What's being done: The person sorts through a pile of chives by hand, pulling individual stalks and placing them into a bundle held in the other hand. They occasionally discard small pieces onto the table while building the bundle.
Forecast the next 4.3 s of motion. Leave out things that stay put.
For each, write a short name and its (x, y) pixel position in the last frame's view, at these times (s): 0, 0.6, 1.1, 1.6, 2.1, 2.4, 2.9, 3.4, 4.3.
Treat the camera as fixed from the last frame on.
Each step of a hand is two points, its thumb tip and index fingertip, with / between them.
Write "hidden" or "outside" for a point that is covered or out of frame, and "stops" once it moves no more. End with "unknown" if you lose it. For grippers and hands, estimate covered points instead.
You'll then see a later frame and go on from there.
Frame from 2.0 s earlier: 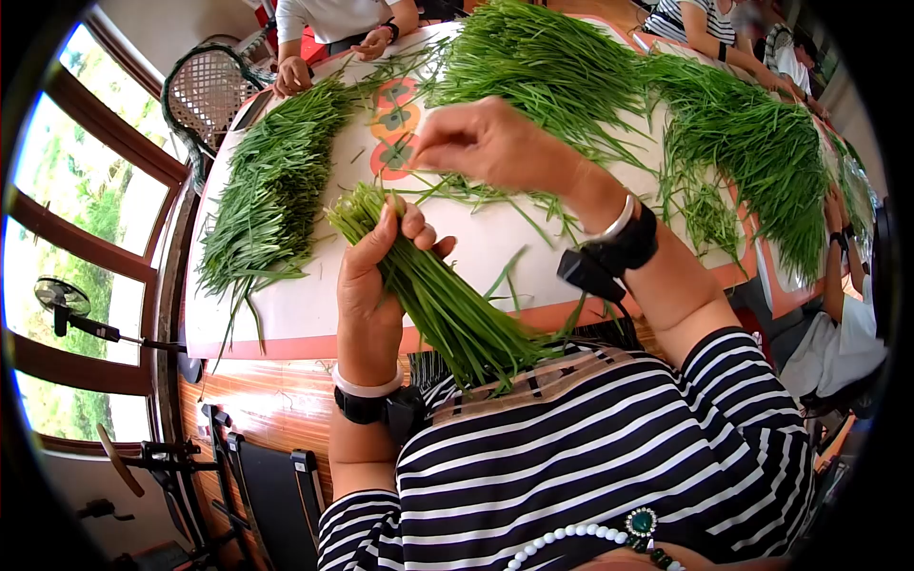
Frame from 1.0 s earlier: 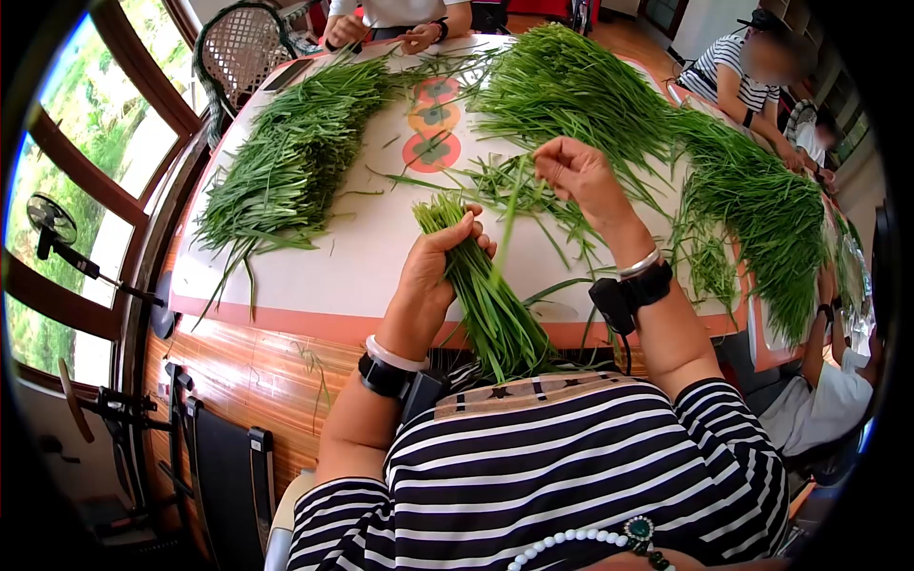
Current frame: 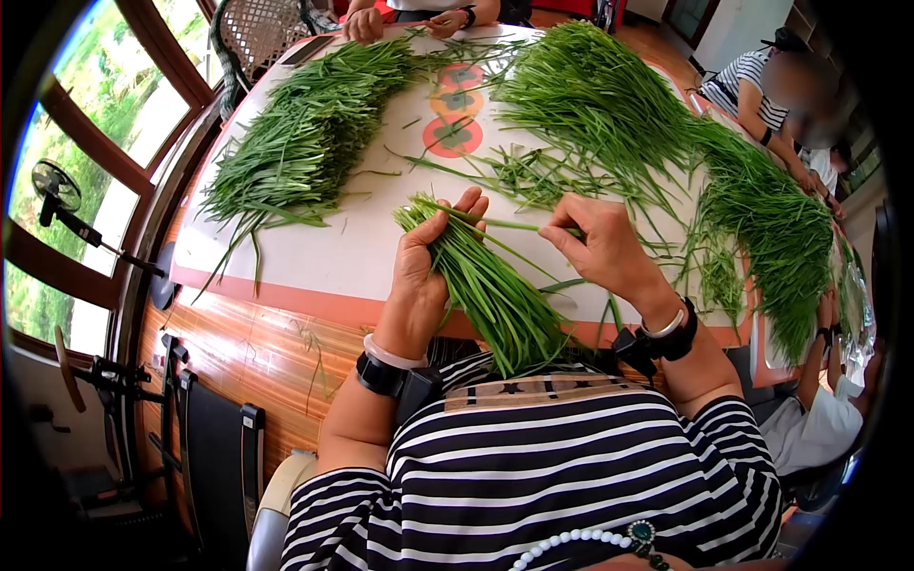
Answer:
bundle of chives: (480, 283) (459, 278) (458, 279) (483, 279) (488, 280) (493, 280) (502, 283) (504, 279) (483, 257)
single chive stalk: hidden hidden (506, 170) (624, 138) (518, 226) (542, 221) (531, 235) hidden hidden
left hand: (443, 208)/(448, 206) (422, 201)/(430, 204) (431, 205)/(437, 211) (462, 202)/(466, 208) (470, 204)/(480, 194) (476, 203)/(480, 204) (512, 217)/(512, 213) (514, 204)/(515, 198) (453, 169)/(460, 174)
right hand: (548, 232)/(565, 229) (516, 207)/(525, 209) (485, 150)/(490, 148) (619, 78)/(623, 78) (523, 227)/(526, 228) (535, 212)/(535, 212) (535, 231)/(535, 225) (575, 187)/(576, 178) (495, 269)/(502, 262)

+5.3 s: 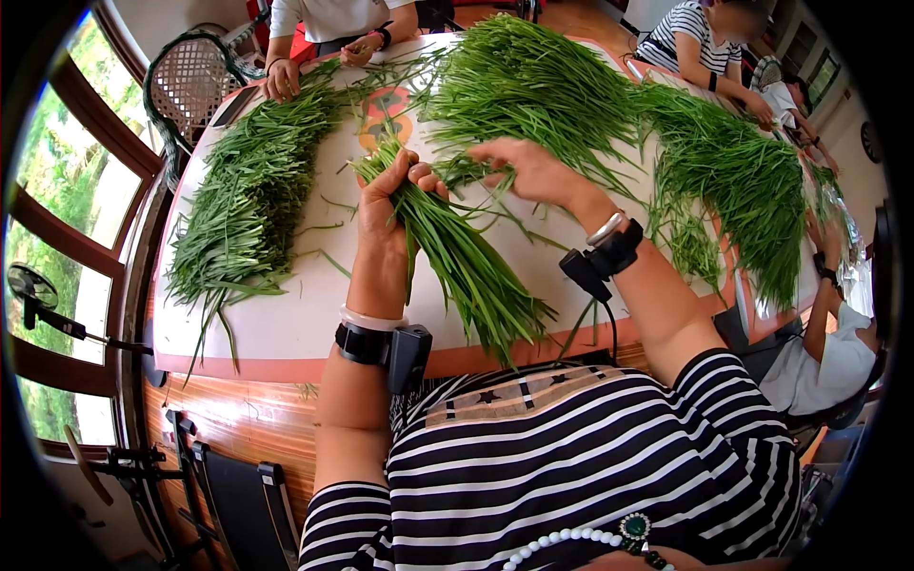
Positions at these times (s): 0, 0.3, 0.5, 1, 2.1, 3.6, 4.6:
left hand: (393, 151)/(407, 154) (407, 163)/(418, 165) (416, 166)/(423, 172) (408, 165)/(414, 170) (414, 166)/(420, 170) (415, 166)/(427, 165) (437, 169)/(448, 162)
right hand: (491, 179)/(472, 154) (525, 156)/(529, 154) (502, 163)/(506, 161) (492, 148)/(495, 144) (505, 150)/(506, 146) (459, 185)/(464, 183) (476, 140)/(470, 138)

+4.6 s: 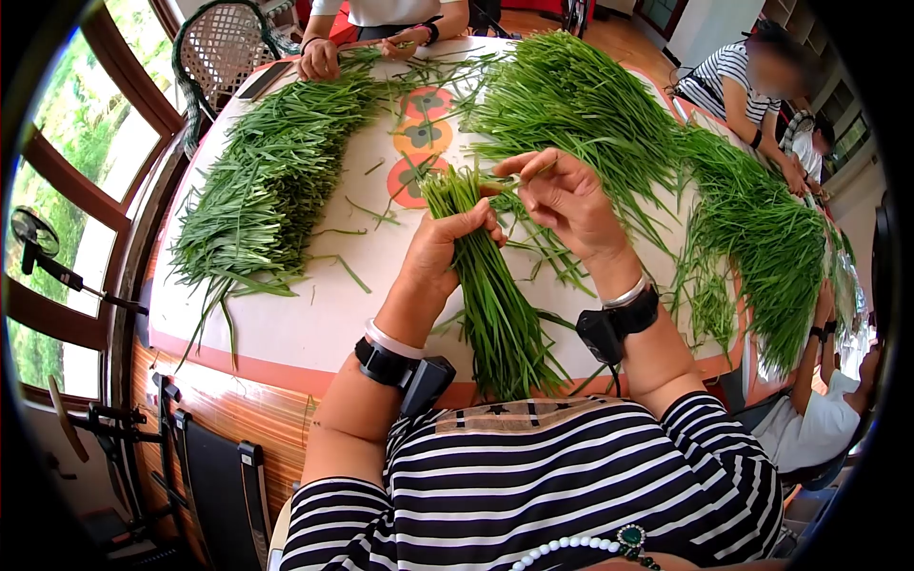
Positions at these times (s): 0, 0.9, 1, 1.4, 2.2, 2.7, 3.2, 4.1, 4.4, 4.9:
bundle of chives: (486, 281) (475, 276) (473, 276) (469, 269) (468, 273) (472, 283) (480, 287) stops
loose handful of chives: hidden (577, 158) (577, 158) (577, 158) (550, 157) (556, 174) stops
left hand: (483, 199)/(493, 190) (445, 190)/(457, 189) (449, 190)/(458, 190) (453, 191)/(458, 191) (462, 195)/(462, 195) (462, 194)/(466, 196) (474, 197)/(484, 197) (478, 201)/(485, 196) (475, 200)/(490, 201) (472, 197)/(476, 216)
right hand: (534, 180)/(528, 176) (593, 165)/(595, 160) (590, 171)/(592, 168) (545, 171)/(567, 130) (591, 160)/(571, 138) (554, 193)/(556, 184) (506, 244)/(509, 245) (546, 201)/(549, 196) (510, 249)/(514, 246) (555, 208)/(552, 205)

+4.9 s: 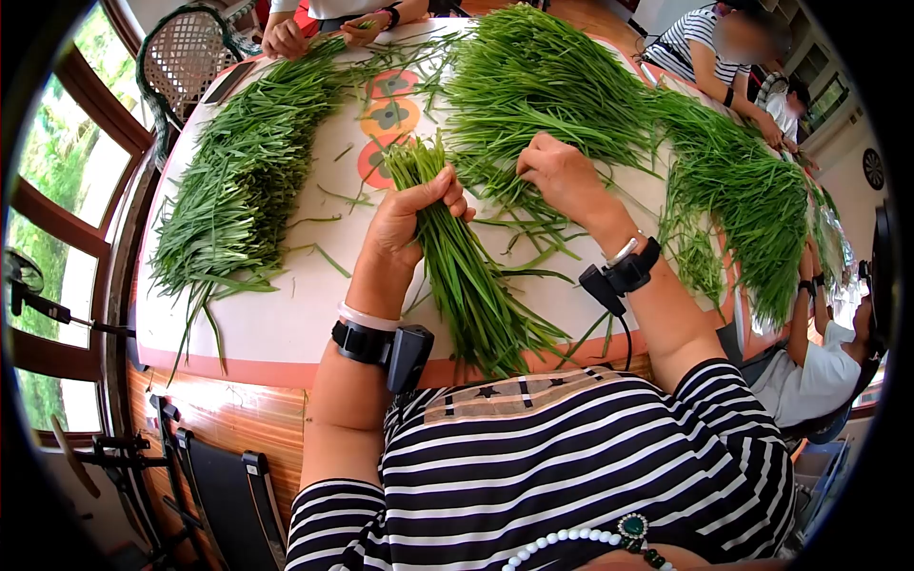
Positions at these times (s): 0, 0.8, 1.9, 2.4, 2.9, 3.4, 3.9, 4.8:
bundle of chives: (457, 258) (461, 262) (459, 252) (442, 252) (450, 254) (454, 258) (459, 252) (416, 254)
left hand: (442, 166)/(448, 184) (453, 165)/(464, 173) (446, 176)/(449, 162) (409, 166)/(424, 157) (436, 165)/(442, 176) (436, 165)/(443, 179) (432, 165)/(436, 158) (340, 162)/(367, 155)
right hand: (529, 174)/(525, 170) (497, 205)/(499, 203) (467, 178)/(476, 168) (512, 131)/(515, 127) (516, 141)/(507, 134) (523, 117)/(524, 107) (444, 156)/(446, 142) (508, 173)/(512, 167)

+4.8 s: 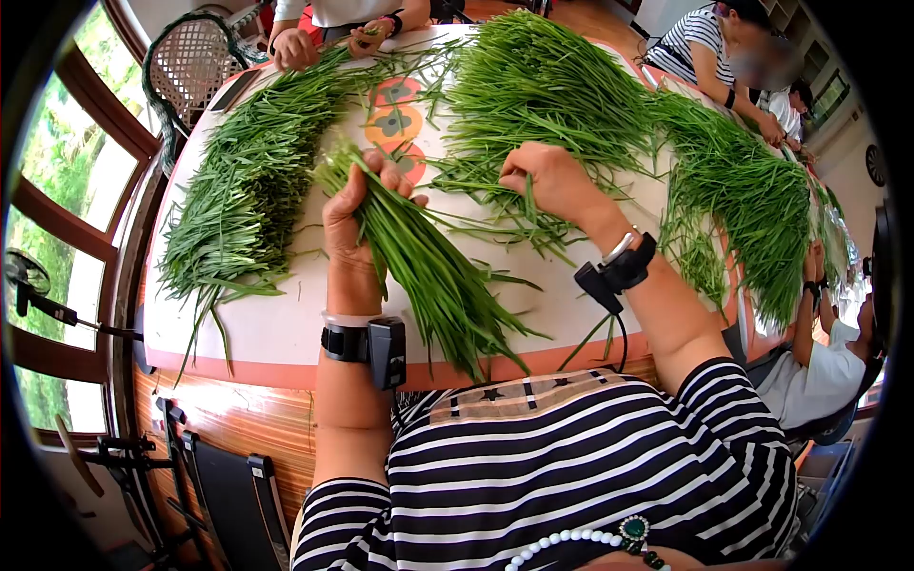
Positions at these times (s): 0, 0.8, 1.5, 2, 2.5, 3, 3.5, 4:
bundle of chives: (417, 258) (446, 263) (447, 261) (452, 263) (448, 261) (452, 260) (448, 251) (423, 261)
left hand: (343, 169)/(369, 163) (432, 168)/(437, 171) (430, 170)/(430, 184) (431, 172)/(442, 171) (431, 170)/(438, 176) (426, 168)/(434, 172) (403, 161)/(424, 145) (385, 171)/(398, 160)
right hand: (508, 178)/(512, 172) (479, 180)/(484, 180) (510, 139)/(511, 134) (457, 175)/(463, 173) (473, 145)/(477, 141) (482, 110)/(480, 107) (442, 178)/(443, 164) (524, 162)/(521, 159)

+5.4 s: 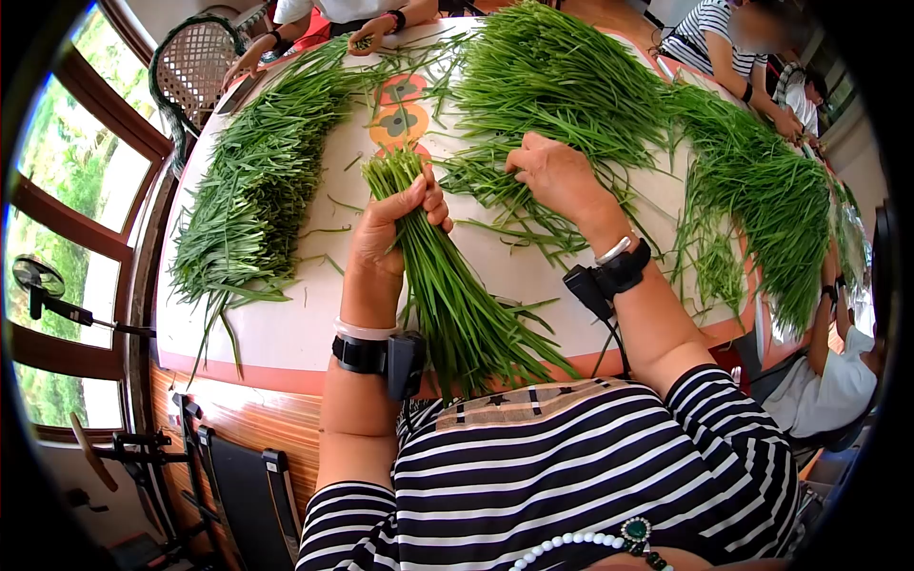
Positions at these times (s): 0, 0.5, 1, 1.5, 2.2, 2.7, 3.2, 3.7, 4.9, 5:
bundle of chives: (437, 273) (450, 272) (450, 271) (456, 270) (431, 270) (397, 287) (453, 270) (420, 270) (449, 264) (455, 258)
left hand: (416, 180)/(426, 176) (440, 183)/(436, 179) (443, 185)/(441, 177) (459, 188)/(448, 174) (397, 182)/(411, 174) (337, 212)/(363, 199) (441, 181)/(438, 174) (380, 188)/(397, 175) (412, 167)/(420, 170) (409, 158)/(417, 164)
right hand: (523, 174)/(519, 168) (534, 178)/(509, 170) (505, 187)/(503, 178) (464, 182)/(470, 173) (539, 168)/(526, 166) (525, 172)/(524, 168) (463, 196)/(465, 195) (545, 190)/(533, 182) (464, 186)/(471, 175) (449, 208)/(442, 160)

